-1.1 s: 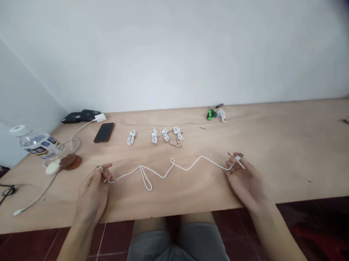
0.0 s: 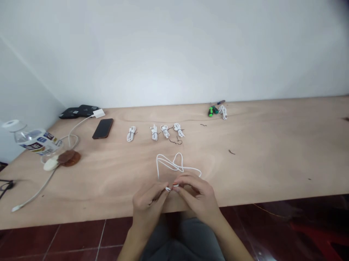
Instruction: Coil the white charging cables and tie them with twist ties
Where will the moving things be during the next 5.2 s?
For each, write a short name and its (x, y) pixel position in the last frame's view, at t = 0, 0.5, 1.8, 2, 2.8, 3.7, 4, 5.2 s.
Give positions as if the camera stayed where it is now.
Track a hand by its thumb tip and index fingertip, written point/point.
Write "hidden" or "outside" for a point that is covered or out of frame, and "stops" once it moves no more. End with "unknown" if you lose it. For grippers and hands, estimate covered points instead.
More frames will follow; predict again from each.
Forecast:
white charging cable: (173, 165) (176, 170) (173, 168) (173, 169) (174, 157) (175, 163) (175, 155) (185, 130)
left hand: (168, 189)/(171, 187) (151, 163)/(150, 169) (146, 163)/(148, 162) (145, 164)/(147, 163) (153, 164)/(155, 163) (171, 162)/(170, 159) (173, 160)/(175, 159) (180, 136)/(181, 142)
right hand: (175, 188)/(174, 187) (206, 161)/(201, 159) (196, 154)/(191, 152) (191, 149)/(188, 148) (181, 150)/(178, 152) (179, 155)/(169, 159) (178, 153)/(169, 157) (180, 121)/(166, 130)

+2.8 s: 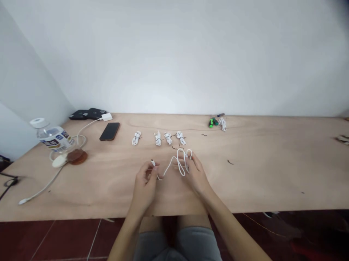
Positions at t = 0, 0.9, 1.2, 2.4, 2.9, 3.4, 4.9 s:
white charging cable: (178, 162) (179, 167) (179, 159) (190, 137) (181, 146) (179, 152) (169, 137)
left hand: (159, 166)/(159, 166) (175, 166)/(174, 163) (177, 164)/(179, 164) (185, 142)/(186, 148) (180, 148)/(175, 160) (180, 152)/(174, 165) (168, 141)/(167, 151)
right hand: (184, 155)/(181, 157) (183, 159)/(173, 163) (182, 158)/(173, 161) (186, 129)/(173, 136) (175, 143)/(173, 143) (176, 147)/(182, 158) (175, 143)/(173, 146)

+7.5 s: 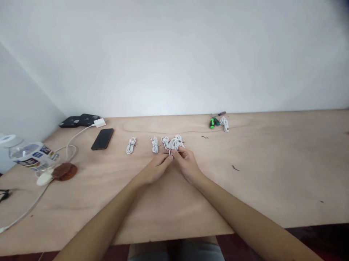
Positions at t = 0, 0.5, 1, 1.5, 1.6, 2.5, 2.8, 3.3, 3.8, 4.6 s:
white charging cable: (173, 145) (172, 150) (172, 149) (174, 147) (174, 147) (173, 149) (174, 149) (151, 144) (142, 142) hidden
white charging cable: (155, 145) (155, 145) (155, 145) (155, 145) (155, 145) (155, 145) (155, 145) (155, 145) (155, 145) (161, 140)
black twist tie: (170, 151) (171, 151) (169, 152) (171, 152) (171, 152) (170, 152) (173, 149) (152, 145) (145, 144) hidden
left hand: (173, 156)/(174, 164) (167, 154)/(170, 154) (168, 153)/(170, 156) (169, 156)/(171, 153) (167, 156)/(170, 156) (168, 154)/(168, 159) (169, 151)/(167, 148) (156, 148)/(154, 145) (144, 140)/(139, 138) (157, 143)/(155, 136)
right hand: (173, 150)/(170, 154) (172, 151)/(170, 155) (171, 154)/(167, 152) (172, 152)/(170, 152) (172, 152)/(170, 153) (173, 153)/(169, 150) (174, 152)/(170, 146) (162, 167)/(160, 147) (170, 156)/(167, 145) (175, 150)/(171, 145)

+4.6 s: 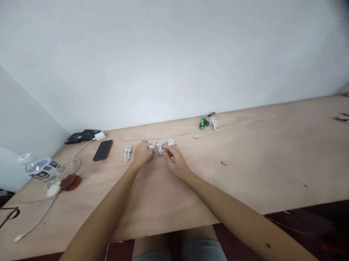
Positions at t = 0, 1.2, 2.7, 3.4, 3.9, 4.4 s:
white charging cable: (151, 146) (153, 162) (157, 156) stops
black twist tie: (152, 147) (153, 163) (158, 156) (162, 156) (163, 159) (165, 165)
left hand: (152, 149)/(150, 143) (160, 163)/(165, 161) (158, 159)/(159, 152) (158, 158)/(156, 152) stops
right hand: (164, 153)/(161, 149) (162, 162)/(162, 163) (163, 157)/(161, 156) (163, 159)/(159, 159) (161, 158)/(162, 159) (165, 151)/(163, 148)

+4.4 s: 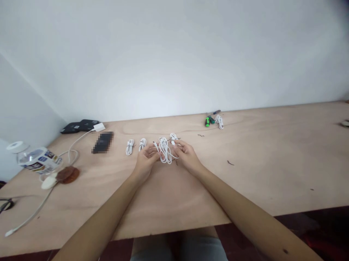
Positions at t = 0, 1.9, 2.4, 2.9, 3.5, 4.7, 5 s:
white charging cable: (165, 152) (168, 179) (167, 182) (166, 179) (175, 171) (171, 178) (167, 175)
left hand: (163, 153)/(161, 145) (108, 171)/(107, 169) (144, 188)/(142, 177) (155, 193)/(146, 195) (131, 171)/(126, 180) (135, 170)/(128, 182) (140, 171)/(144, 178)
right hand: (173, 146)/(169, 144) (261, 160)/(258, 164) (206, 220)/(201, 198) (210, 198)/(212, 202) (223, 168)/(218, 169) (213, 168)/(212, 162) (199, 167)/(187, 161)

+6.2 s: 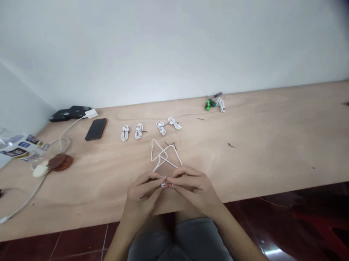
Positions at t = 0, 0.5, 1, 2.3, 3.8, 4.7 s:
white charging cable: (164, 157) (165, 157) (165, 156) (153, 145) (149, 147) (162, 147)
left hand: (163, 185)/(170, 182) (163, 186)/(171, 182) (162, 184)/(168, 179) (122, 128)/(121, 133) (127, 131)/(124, 135) (152, 139)/(157, 143)
right hand: (173, 185)/(164, 181) (173, 187)/(164, 183) (176, 180)/(170, 177) (171, 120)/(178, 125) (168, 154)/(165, 146) (156, 147)/(155, 144)

